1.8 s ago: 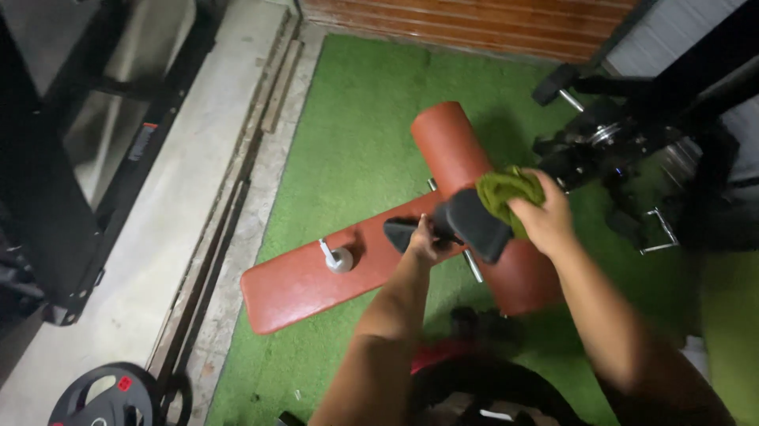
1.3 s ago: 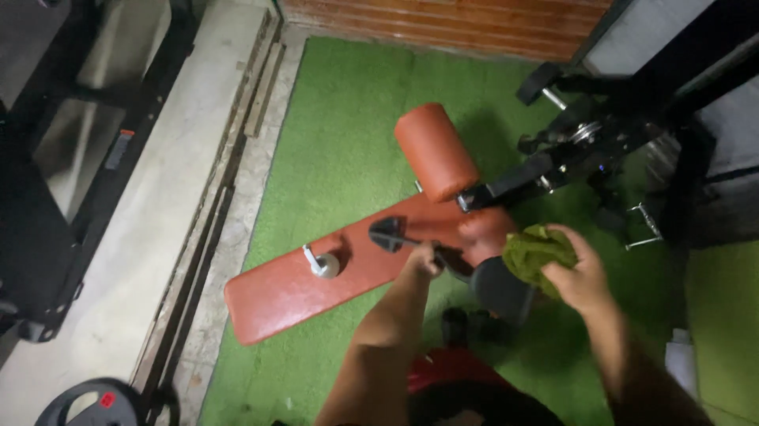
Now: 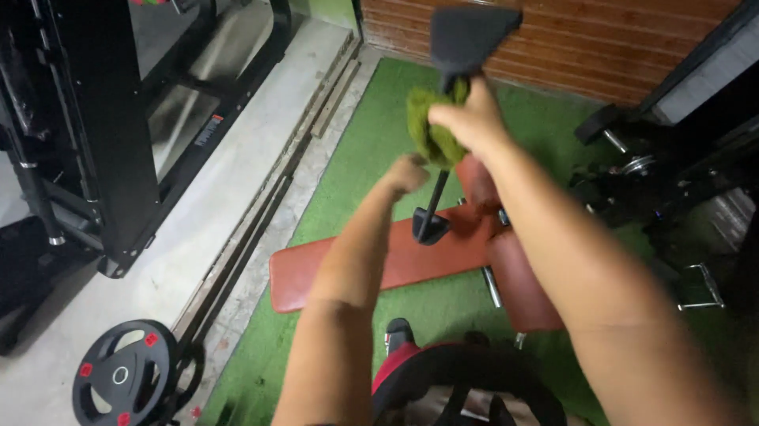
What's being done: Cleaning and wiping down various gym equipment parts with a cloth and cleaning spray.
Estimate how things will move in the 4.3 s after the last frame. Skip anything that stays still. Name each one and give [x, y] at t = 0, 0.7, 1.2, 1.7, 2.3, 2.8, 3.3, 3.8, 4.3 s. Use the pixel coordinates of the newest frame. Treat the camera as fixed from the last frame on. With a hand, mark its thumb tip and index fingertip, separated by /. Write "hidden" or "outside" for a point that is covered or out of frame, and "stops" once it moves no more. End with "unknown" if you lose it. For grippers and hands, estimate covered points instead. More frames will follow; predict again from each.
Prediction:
black lat pulldown bar with paddle grips: [451, 118] [451, 168] [455, 180] [454, 179] [453, 173] [445, 176] [450, 174] stops
green cleaning cloth: [433, 123] [467, 204] [437, 132] [440, 141] [482, 112] [443, 144] [456, 149] [501, 115] [457, 123]
left hand: [425, 163]/[429, 149] [435, 147]/[438, 140] [441, 155]/[437, 145] [437, 157]/[442, 152] [436, 152]/[430, 139] [453, 197]/[418, 124] [448, 194]/[427, 117] [452, 198]/[439, 126] [451, 202]/[441, 145]
right hand: [430, 113]/[447, 78] [469, 202]/[472, 178] [454, 138]/[446, 111] [462, 159]/[446, 141] [486, 134]/[493, 95] [455, 162]/[446, 130] [460, 192]/[444, 165] [508, 133]/[507, 102] [460, 120]/[470, 112]

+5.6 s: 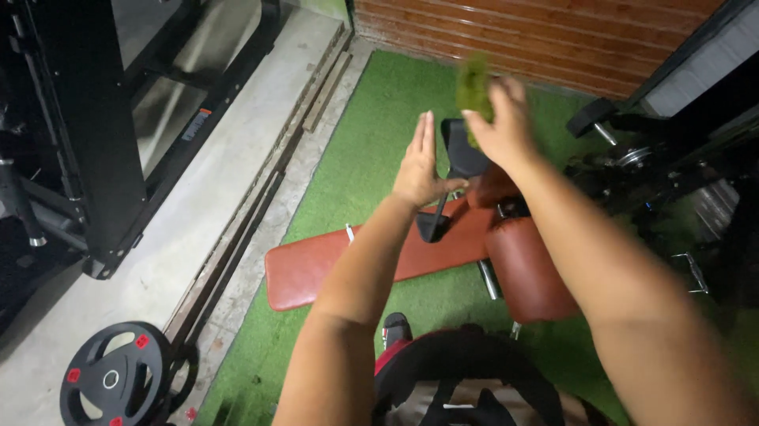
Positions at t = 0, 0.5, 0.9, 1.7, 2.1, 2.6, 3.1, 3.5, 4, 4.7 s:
black lat pulldown bar with paddle grips: [460, 159] [464, 169] [472, 177] [460, 181] [443, 185] [423, 174] [385, 182] [375, 183] [361, 197] [369, 201]
green cleaning cloth: [474, 92] [456, 135] [512, 160] [489, 207] [449, 207] [430, 201] [409, 203] [420, 206] [413, 234] [410, 278]
left hand: [462, 190]/[431, 113] [472, 187]/[417, 124] [473, 200]/[455, 136] [458, 193]/[452, 181] [435, 193]/[435, 194] [418, 189]/[424, 192] [396, 206]/[397, 199] [386, 202]/[381, 186] [392, 206]/[384, 190] [395, 210]/[387, 192]
right hand: [468, 116]/[487, 89] [458, 177]/[448, 159] [529, 170]/[534, 149] [503, 204]/[490, 193] [437, 224]/[454, 197] [421, 217]/[436, 195] [408, 214]/[420, 194] [415, 218]/[424, 200] [405, 246]/[419, 228] [403, 284]/[412, 271]

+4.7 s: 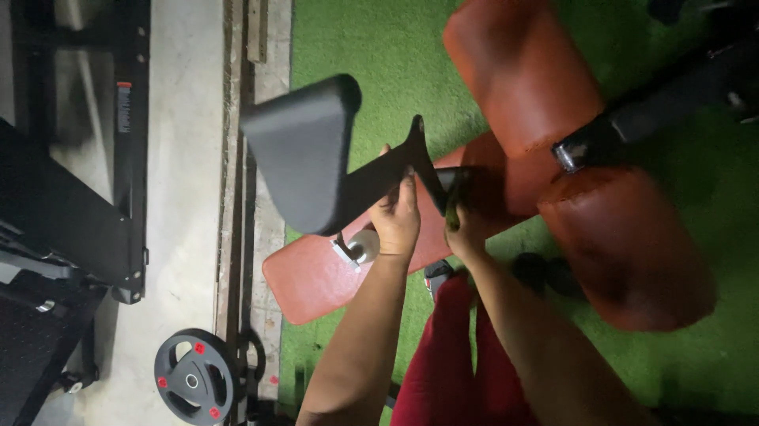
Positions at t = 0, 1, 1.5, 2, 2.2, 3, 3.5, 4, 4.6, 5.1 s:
black lat pulldown bar with paddle grips: [370, 178] [466, 163] [469, 185] [441, 227] [447, 223] [394, 387] [367, 365] [374, 278] [376, 326] [350, 365]
green cleaning cloth: [453, 211] [507, 189] [487, 67] [494, 223] [490, 254] [361, 346] [331, 312] [374, 258] [445, 289] [416, 236]
left hand: [408, 176]/[389, 153] [429, 189]/[448, 146] [433, 210]/[438, 219] [393, 226]/[410, 202] [449, 202]/[346, 180] [404, 423]/[284, 345] [329, 399]/[274, 331] [381, 313]/[383, 283] [425, 314]/[411, 289] [411, 341]/[401, 324]
right hand: [447, 219]/[453, 202] [511, 172]/[486, 144] [476, 62]/[489, 4] [455, 240]/[425, 208] [471, 268]/[466, 215] [401, 343]/[350, 329] [371, 350]/[347, 327] [403, 311]/[394, 283] [470, 314]/[460, 287] [438, 255]/[428, 243]

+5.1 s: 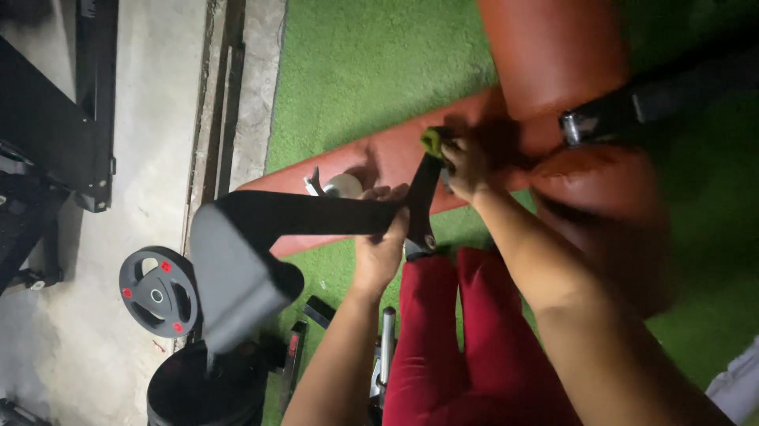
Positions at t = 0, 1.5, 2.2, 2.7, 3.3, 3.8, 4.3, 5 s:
black lat pulldown bar with paddle grips: [338, 217] [395, 156] [616, 115] [739, 195] outside hidden hidden hidden
green cleaning cloth: [434, 143] [477, 164] [731, 204] outside hidden hidden hidden hidden
left hand: [405, 213]/[400, 195] [471, 176]/[458, 169] [631, 173]/[620, 152] [673, 205]/[701, 171] outside outside outside unknown
right hand: [448, 169]/[443, 154] [486, 170]/[476, 163] [755, 213]/[736, 187] outside unknown

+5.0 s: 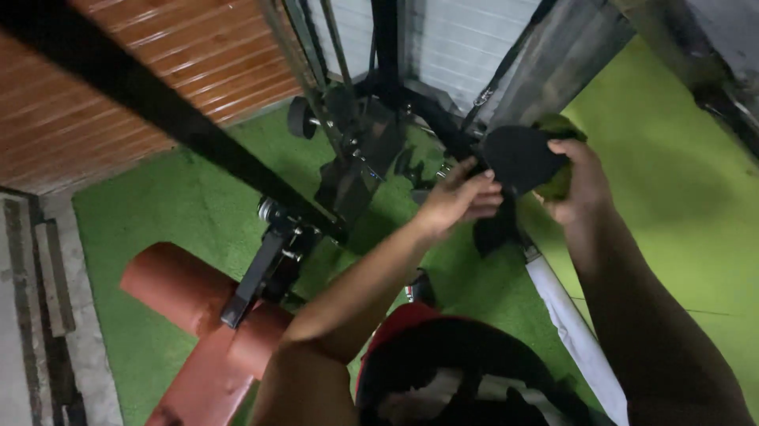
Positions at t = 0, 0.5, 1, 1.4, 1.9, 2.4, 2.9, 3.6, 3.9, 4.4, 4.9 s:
black lat pulldown bar with paddle grips: [512, 172] [523, 97] [527, 36] [511, 27] [490, 56] [490, 71] [520, 82] [524, 89] [528, 92] [521, 71] [499, 69]
green cleaning cloth: [557, 148] [560, 64] outside outside [517, 18] [499, 77] [508, 91] [515, 121] [519, 121] [522, 114] [526, 105]
left hand: [488, 174]/[476, 162] [514, 94]/[508, 87] [534, 16]/[526, 3] [512, 3]/outside [486, 25]/[476, 11] [482, 54]/[485, 33] [511, 58]/[517, 47] [520, 46]/[524, 39] [521, 56]/[524, 53] [543, 43]/[535, 18] [611, 58]/[608, 22]
right hand: [556, 143]/[544, 133] [556, 66]/[538, 63] outside outside [518, 34]/[512, 38] [510, 50]/[505, 57] [525, 71]/[513, 73] [522, 99]/[531, 109] [538, 93]/[534, 107] [534, 96]/[538, 96] [540, 95]/[537, 98]

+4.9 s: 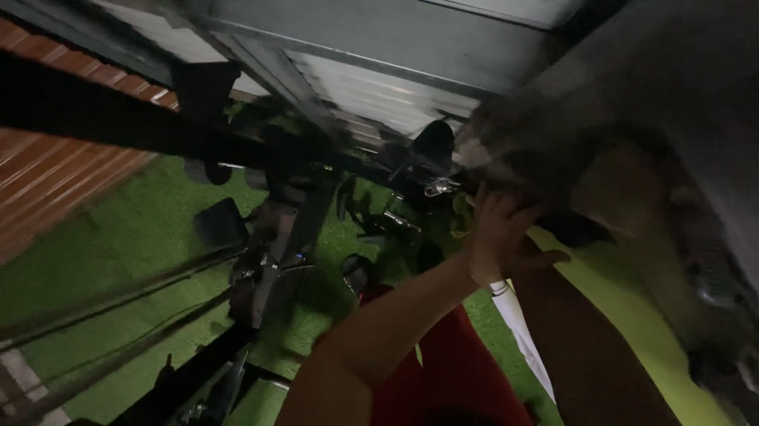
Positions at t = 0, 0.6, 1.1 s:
green cleaning cloth: [463, 215] [448, 242] [437, 264]
left hand: [562, 258]/[550, 207] [544, 243]/[531, 212] [418, 276]/[405, 254]
right hand: [476, 207]/[474, 201] [477, 221]/[472, 217] [437, 253]/[435, 241]

